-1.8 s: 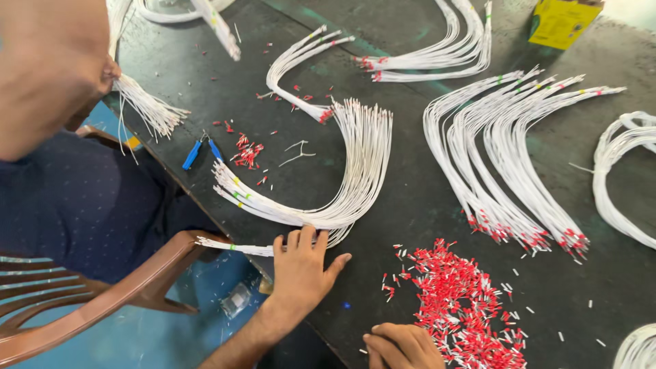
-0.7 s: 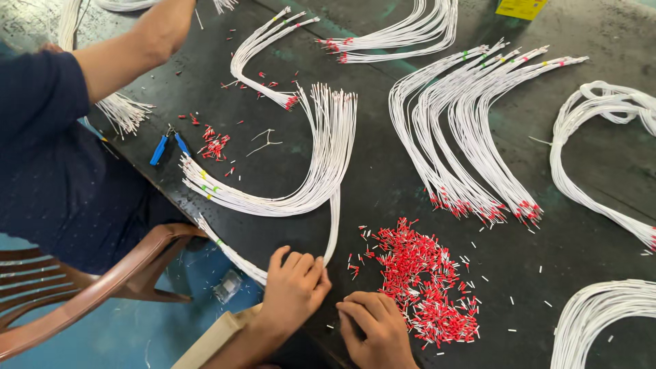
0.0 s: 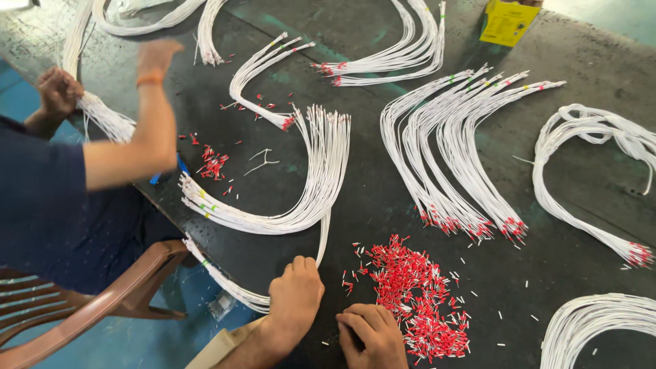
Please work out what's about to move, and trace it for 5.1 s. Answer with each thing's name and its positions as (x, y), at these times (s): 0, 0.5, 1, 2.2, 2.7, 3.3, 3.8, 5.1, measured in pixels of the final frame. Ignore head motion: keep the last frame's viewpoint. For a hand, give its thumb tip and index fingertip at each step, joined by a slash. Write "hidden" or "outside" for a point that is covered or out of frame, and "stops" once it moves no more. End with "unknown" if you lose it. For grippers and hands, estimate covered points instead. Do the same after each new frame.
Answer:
thin bundle of white wires with green tape: (320, 256) (319, 260) (361, 286) (296, 248) (276, 282) (254, 277) (255, 276) (250, 280)
left hand: (315, 278)/(309, 275) (317, 268)/(309, 268) (345, 321)/(352, 319) (332, 298)/(311, 294) (352, 321)/(361, 309) (345, 339)/(347, 341) (352, 350)/(356, 355) (369, 359)/(375, 359)
right hand: (343, 325)/(343, 318) (347, 322)/(346, 313) (385, 298)/(367, 304) (428, 302)/(438, 306) (373, 313)/(374, 314) (372, 329)/(401, 298) (400, 343)/(401, 311) outside/(441, 351)

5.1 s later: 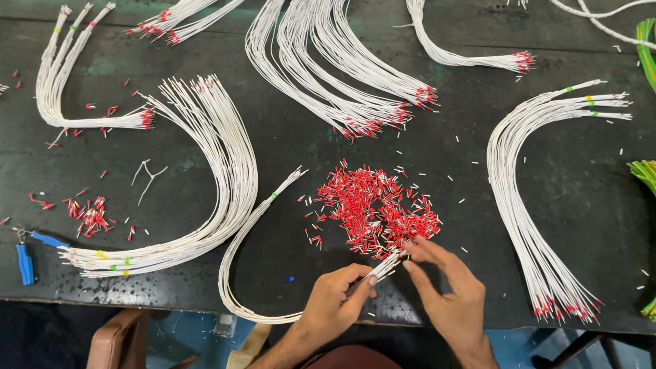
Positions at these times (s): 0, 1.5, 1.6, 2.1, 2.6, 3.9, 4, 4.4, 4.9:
left hand: (372, 281)/(376, 277) (376, 276)/(383, 270) (376, 276)/(385, 272) (379, 274)/(385, 269) (375, 270)/(381, 263) (382, 270)/(385, 265) (382, 269)/(385, 264) (384, 272)/(386, 267) (386, 266)/(387, 261)
right hand: (410, 265)/(421, 237) (378, 285)/(407, 229) (376, 289)/(391, 238) (408, 268)/(402, 253) (406, 277)/(408, 263) (400, 271)/(398, 265) (403, 270)/(402, 262) (407, 265)/(408, 248) (401, 265)/(401, 251)

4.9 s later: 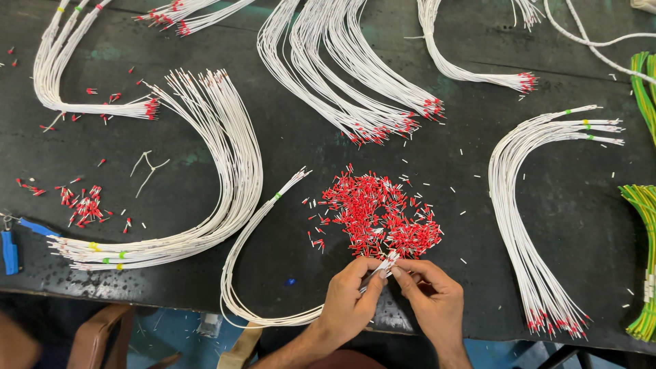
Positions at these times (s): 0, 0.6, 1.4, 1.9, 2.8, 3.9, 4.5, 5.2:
left hand: (382, 273)/(383, 268) (382, 282)/(384, 279) (378, 282)/(378, 286) (375, 287)/(386, 276) (377, 294)/(377, 290) (362, 291)/(359, 292) (379, 305)/(377, 302) (365, 291)/(360, 293)
right hand: (396, 272)/(397, 259) (402, 275)/(402, 265) (395, 275)/(396, 255) (378, 286)/(383, 252) (397, 300)/(397, 293) (418, 327)/(417, 314) (397, 302)/(395, 294) (426, 304)/(425, 300)

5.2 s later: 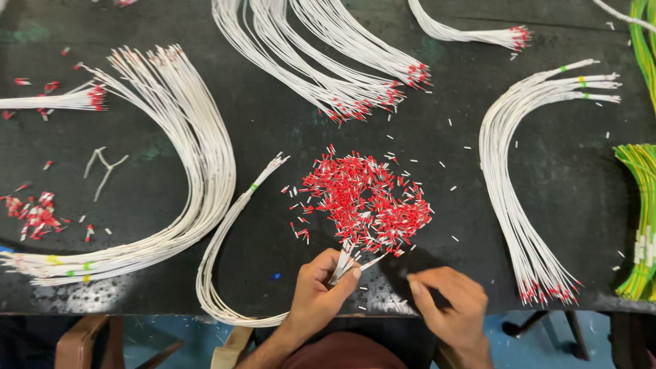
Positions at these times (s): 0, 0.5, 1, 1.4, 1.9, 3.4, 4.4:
left hand: (357, 272)/(353, 275) (356, 267)/(355, 270) (362, 268)/(362, 270) (367, 278)/(364, 277) (375, 285)/(368, 285) (367, 270)/(369, 272) (367, 282)/(364, 286)
right hand: (419, 281)/(418, 277) (392, 253)/(387, 245) (381, 262)/(378, 255) (385, 277)/(387, 272) (421, 279)/(418, 271) (450, 266)/(446, 261) (431, 263)/(425, 259)

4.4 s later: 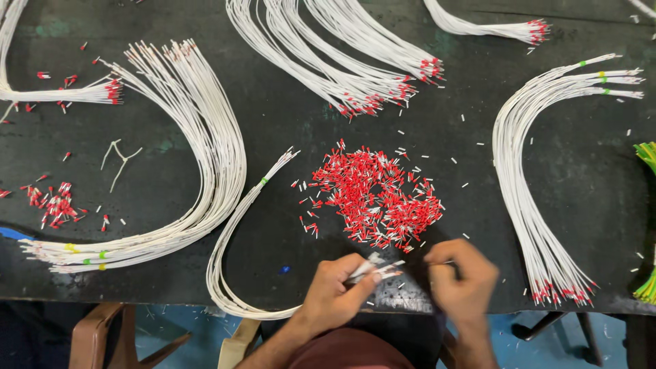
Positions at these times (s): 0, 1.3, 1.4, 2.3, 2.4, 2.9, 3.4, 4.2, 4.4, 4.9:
thin bundle of white wires with green tape: (215, 287) (211, 283) (211, 283) (210, 269) (211, 274) (210, 275) (210, 275) (206, 272) stops
left hand: (375, 278)/(372, 282) (376, 287)/(384, 277) (376, 288)/(383, 280) (376, 289)/(373, 288) (380, 296)/(374, 297) (394, 297)/(383, 300) (393, 302)/(393, 290) (385, 306)/(386, 294) (385, 308)/(386, 295) (377, 298)/(380, 293)
right hand: (440, 261)/(434, 257) (394, 282)/(389, 264) (399, 290)/(391, 271) (387, 287)/(396, 278) (392, 291)/(401, 283) (400, 292)/(405, 280) (401, 296)/(410, 286) (399, 300)/(402, 292) (400, 303)/(404, 297) (440, 306)/(444, 283)

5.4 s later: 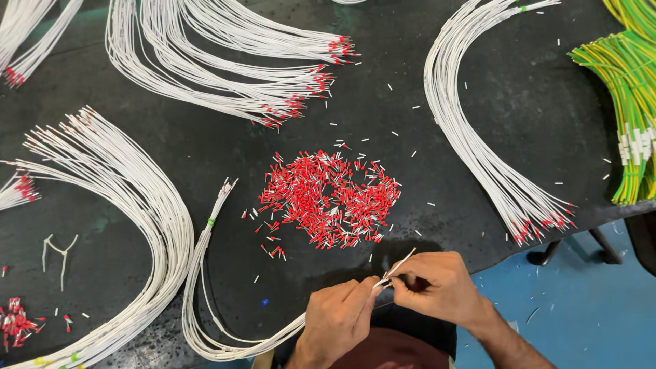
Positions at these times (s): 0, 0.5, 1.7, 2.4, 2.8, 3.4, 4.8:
thin bundle of white wires with green tape: (192, 330) (191, 331) (194, 333) (193, 324) (196, 310) (210, 321) (234, 244)
left hand: (377, 292)/(375, 280) (373, 293)/(374, 286) (368, 276)/(372, 272) (352, 260)/(357, 255) (339, 247)/(348, 239) (335, 256)/(322, 215) (323, 166)/(331, 162)
right hand: (397, 281)/(393, 273) (399, 291)/(391, 272) (405, 245)/(399, 231) (380, 251)/(374, 221) (359, 269)/(363, 218) (358, 260)/(343, 243) (334, 163)/(325, 155)

